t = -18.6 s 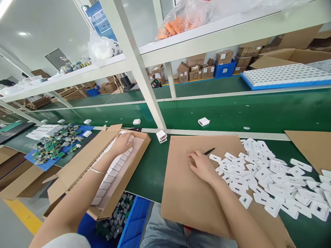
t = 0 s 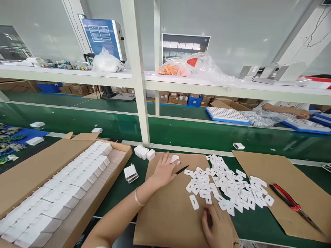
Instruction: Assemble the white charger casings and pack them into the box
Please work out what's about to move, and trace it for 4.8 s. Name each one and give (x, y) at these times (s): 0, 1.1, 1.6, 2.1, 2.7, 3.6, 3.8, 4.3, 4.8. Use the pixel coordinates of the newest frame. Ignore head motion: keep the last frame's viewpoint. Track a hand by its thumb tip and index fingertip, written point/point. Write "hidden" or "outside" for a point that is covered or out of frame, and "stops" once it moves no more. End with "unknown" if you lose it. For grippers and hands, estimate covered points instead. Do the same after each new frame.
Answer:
white charger casing: hidden hidden hidden (144, 159) (144, 182) (152, 171) (142, 170) (139, 172) (148, 179)
white charger casing: (131, 174) (164, 170) (167, 163) (167, 165) (168, 165) stops
left hand: (175, 174)/(179, 161) (164, 172)/(167, 159) (162, 166)/(165, 156) (146, 160)/(140, 155) (149, 184)/(145, 174) (152, 174)/(148, 166) (142, 171)/(137, 165) (140, 178)/(137, 167) (146, 185)/(143, 174)
right hand: (205, 212)/(203, 210) (171, 167)/(169, 163) (164, 169)/(168, 161) (161, 172)/(165, 157) (170, 166)/(169, 164) (169, 167)/(170, 165) (165, 172)/(168, 162) (169, 172)/(169, 162) (169, 169)/(171, 162)

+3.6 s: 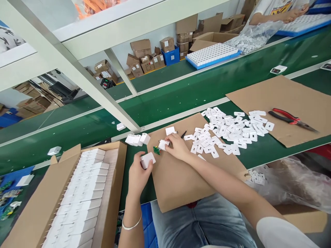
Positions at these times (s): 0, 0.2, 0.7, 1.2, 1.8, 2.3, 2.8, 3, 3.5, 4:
white charger casing: (148, 160) (139, 162) (136, 166) (144, 171) (138, 164) (135, 164) stops
white charger casing: (163, 145) (164, 145) (165, 144) (165, 142) (161, 147) (155, 169) (147, 171) (149, 169) (151, 167) (131, 174)
small green and grey circuit board: hidden hidden hidden hidden hidden hidden hidden (156, 163) (159, 163) (162, 163)
left hand: (150, 161)/(144, 155) (140, 162)/(133, 159) (141, 169)/(135, 160) (149, 174)/(140, 168) (140, 171)/(137, 158) (155, 168)/(152, 164) (153, 171)/(143, 168) (153, 169)/(146, 165) (151, 167)/(148, 159) (132, 170)/(124, 164)
right hand: (166, 145)/(165, 143) (164, 151)/(162, 141) (168, 149)/(164, 140) (166, 147)/(165, 139) (164, 152)/(161, 142) (161, 176)/(151, 161) (165, 149)/(161, 143) (166, 148)/(162, 144) (168, 144)/(166, 144) (169, 144)/(167, 144)

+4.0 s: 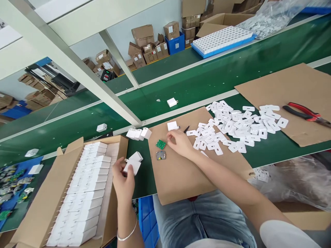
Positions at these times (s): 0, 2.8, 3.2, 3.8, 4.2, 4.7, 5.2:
small green and grey circuit board: (161, 144) (161, 144) (161, 144) (163, 144) (156, 140) (159, 141) (165, 135)
right hand: (170, 139)/(168, 139) (184, 164)/(186, 161) (182, 154)/(181, 155) (172, 135)/(167, 126) (167, 135)/(164, 130) (159, 146)/(154, 135) (162, 138)/(160, 133)

